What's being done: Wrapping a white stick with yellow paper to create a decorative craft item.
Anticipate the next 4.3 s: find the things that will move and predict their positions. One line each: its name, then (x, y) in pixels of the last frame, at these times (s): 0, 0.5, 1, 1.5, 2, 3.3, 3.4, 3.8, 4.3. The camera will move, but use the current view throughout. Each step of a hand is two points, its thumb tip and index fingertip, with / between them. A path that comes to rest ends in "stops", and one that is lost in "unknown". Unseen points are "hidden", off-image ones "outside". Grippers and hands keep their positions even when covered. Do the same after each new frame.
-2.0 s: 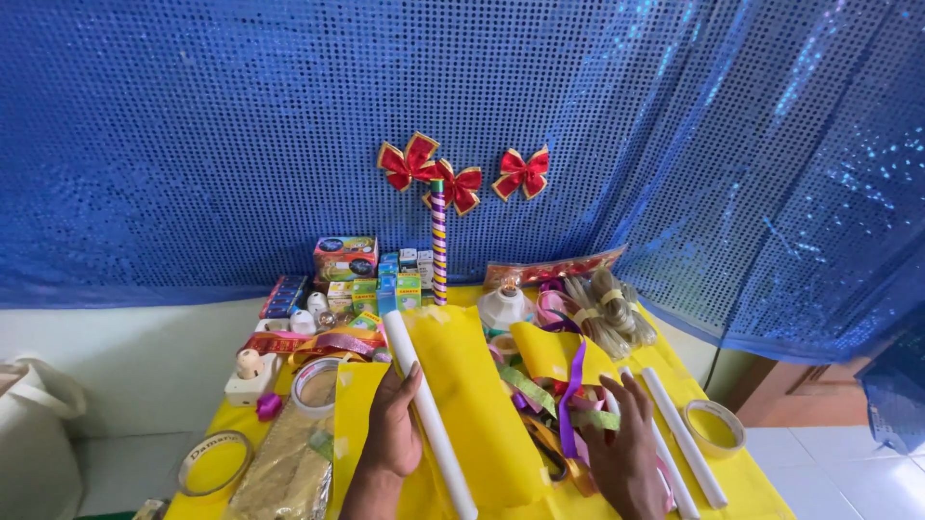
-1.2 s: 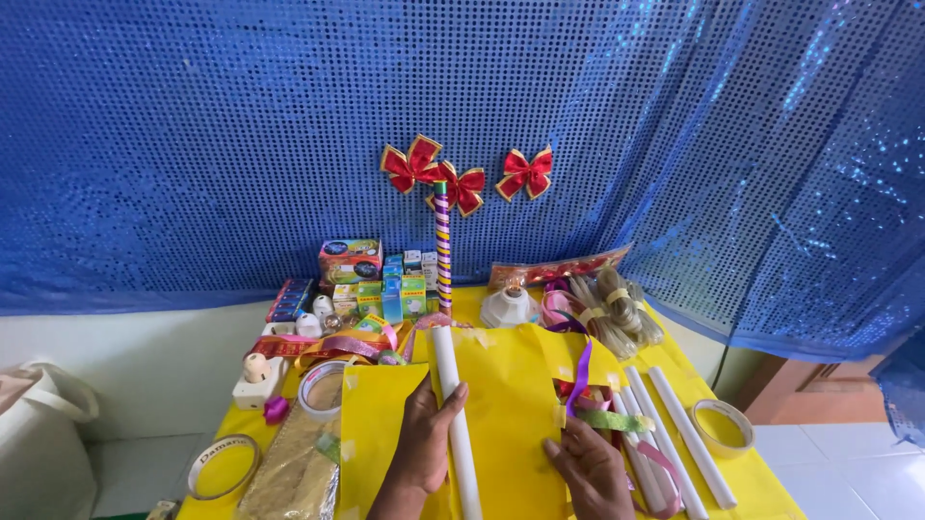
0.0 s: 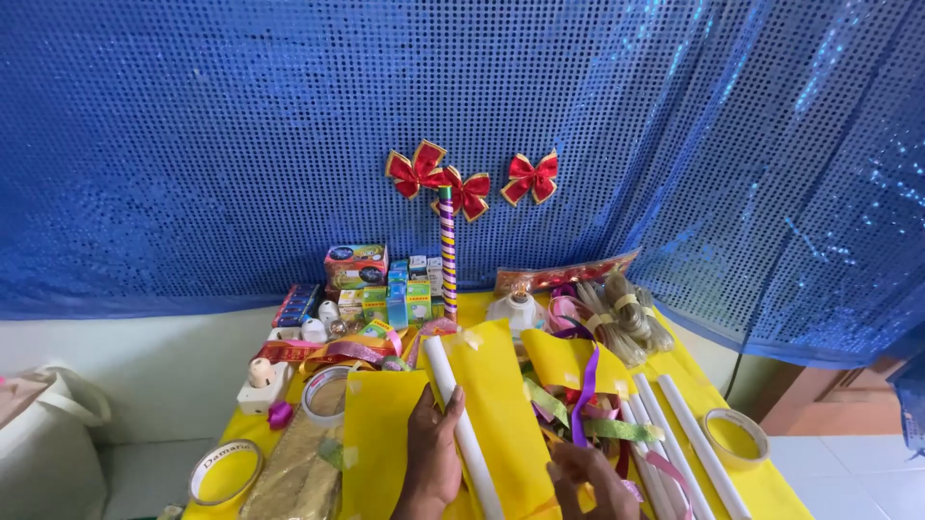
white stick: (464, 430) (485, 426) (557, 404) (536, 404) hidden (469, 394) stops
yellow paper sheet: (499, 422) (517, 417) (484, 410) (412, 405) (498, 424) (532, 457) (532, 460) (533, 457) (516, 446)
left hand: (459, 389)/(458, 386) (475, 397)/(482, 412) (436, 379)/(455, 386) (363, 364)/(365, 351) (464, 398)/(484, 376) (511, 431)/(532, 431) (513, 431)/(541, 417) (510, 432)/(534, 420) (496, 426)/(515, 422)
right hand: (554, 467)/(553, 450) (489, 485)/(500, 455) (543, 464)/(548, 445) (544, 455)/(558, 434) (563, 448)/(556, 443) (558, 380)/(553, 389) (562, 374)/(551, 384) (599, 357)/(582, 359) (613, 381)/(615, 365)

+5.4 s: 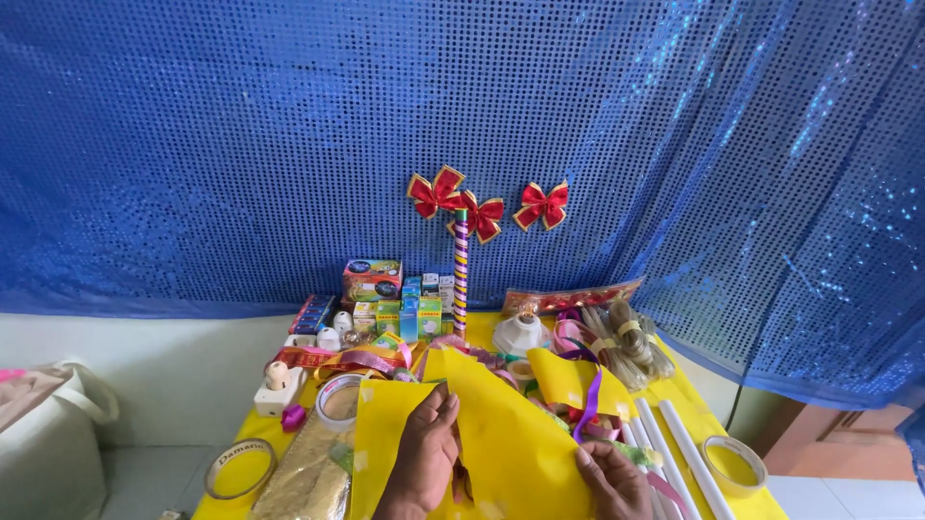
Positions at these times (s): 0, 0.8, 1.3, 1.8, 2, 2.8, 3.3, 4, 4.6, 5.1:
yellow paper sheet: (513, 445) (500, 440) (523, 454) (521, 465) (520, 468) (519, 464) (520, 466) (520, 471) (525, 468) (521, 454)
left hand: (458, 397)/(470, 377) (467, 410)/(483, 403) (506, 428)/(505, 391) (504, 428)/(525, 414) (499, 429)/(510, 419) (504, 431)/(518, 404) (503, 416)/(514, 407) (503, 416)/(516, 437) (501, 409)/(512, 425) (481, 403)/(490, 406)
right hand: (579, 453)/(571, 451) (560, 454)/(562, 446) (544, 414)/(551, 402) (540, 413)/(542, 416) (538, 415)/(538, 411) (530, 408)/(537, 407) (536, 414)/(539, 419) (545, 411)/(543, 419) (558, 404)/(547, 403) (545, 414)/(567, 396)

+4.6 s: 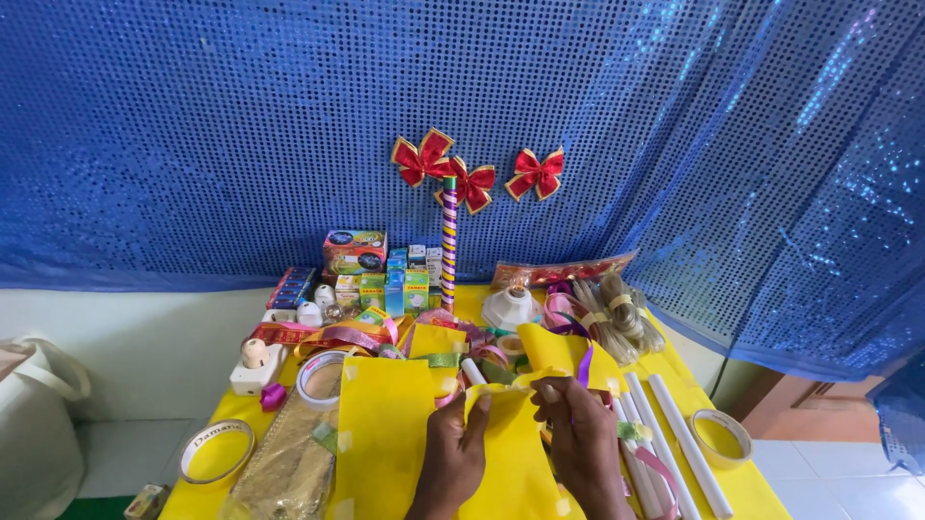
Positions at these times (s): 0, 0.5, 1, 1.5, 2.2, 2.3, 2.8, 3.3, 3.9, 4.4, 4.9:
yellow paper sheet: (513, 455) (508, 437) (511, 437) (509, 440) (503, 433) (504, 432) (513, 443) (511, 450) (505, 459) (496, 453) (500, 460)
left hand: (488, 394)/(500, 409) (467, 386)/(476, 388) (491, 396)/(472, 369) (491, 381)/(485, 384) (458, 362)/(465, 372) (442, 358)/(452, 363) (497, 383)/(500, 371) (498, 389)/(496, 383) (505, 389)/(500, 399) (496, 395)/(488, 406) (493, 391)/(497, 400)
right hand: (549, 389)/(537, 386) (535, 397)/(557, 377) (542, 396)/(557, 422) (533, 403)/(526, 406) (534, 400)/(538, 421) (547, 400)/(559, 418) (547, 398)/(543, 408) (506, 403)/(510, 395) (506, 409)/(510, 408) (498, 421)/(500, 417) (519, 416)/(509, 409)

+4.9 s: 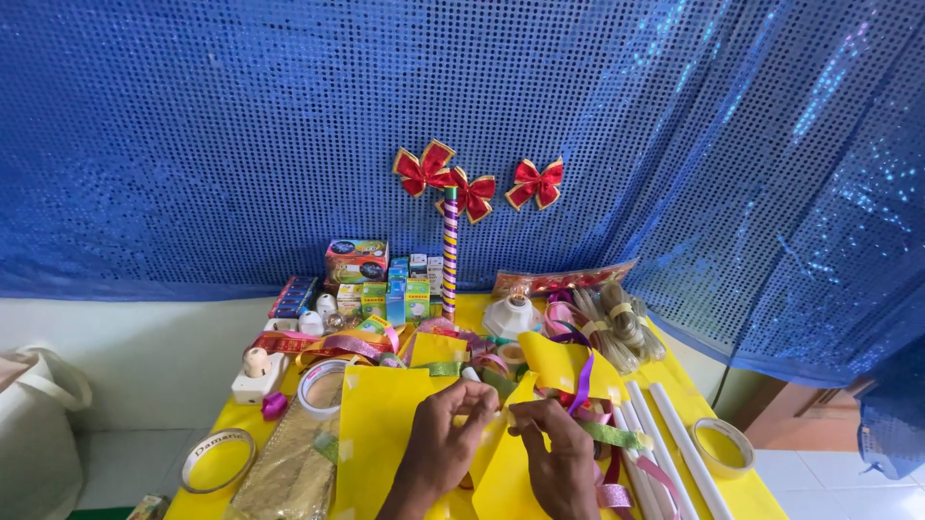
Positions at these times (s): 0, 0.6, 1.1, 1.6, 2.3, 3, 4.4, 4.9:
yellow paper sheet: (504, 465) (511, 462) (512, 475) (506, 486) (490, 467) (437, 396) (431, 400) (460, 387)
small piece of tape: hidden hidden hidden hidden (608, 416) hidden outside outside
left hand: (497, 396)/(501, 405) (504, 412)/(488, 384) (507, 414)/(493, 379) (501, 412)/(497, 380) (477, 388)/(464, 359) (379, 360)/(374, 354) (377, 374)/(375, 362) (441, 362)/(450, 365)
right hand: (522, 421)/(512, 414) (513, 416)/(513, 405) (526, 400)/(525, 404) (519, 401)/(521, 403) (581, 388)/(580, 390) (575, 483)/(566, 466) outside (549, 492)/(542, 475)

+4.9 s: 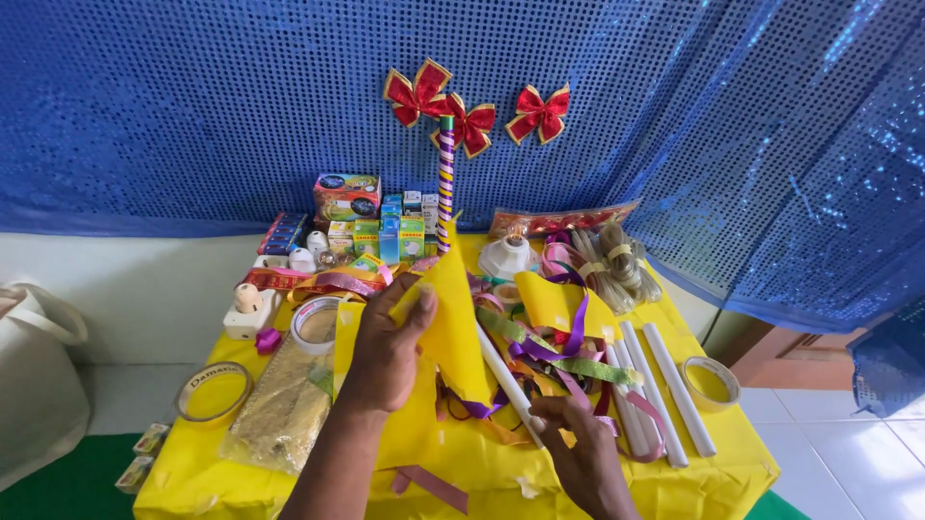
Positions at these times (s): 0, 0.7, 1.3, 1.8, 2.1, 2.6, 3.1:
white stick: (507, 381) (507, 381) (507, 381) (507, 381) (507, 381) (500, 370) (506, 359)
yellow paper sheet: (451, 321) (471, 361) (456, 375) (452, 371) (423, 362) (400, 372) (421, 369)
left hand: (432, 295)/(441, 299) (355, 356)/(426, 324) (408, 371)/(419, 350) (402, 362)/(418, 339) (377, 352)/(387, 327) (357, 355)/(368, 330) (378, 345)/(393, 324)
right hand: (537, 423)/(532, 408) (538, 392)/(533, 364) (530, 411)/(537, 425) (562, 398)/(543, 400) (538, 417)/(541, 407) (539, 412)/(548, 391) (543, 419)/(535, 401)

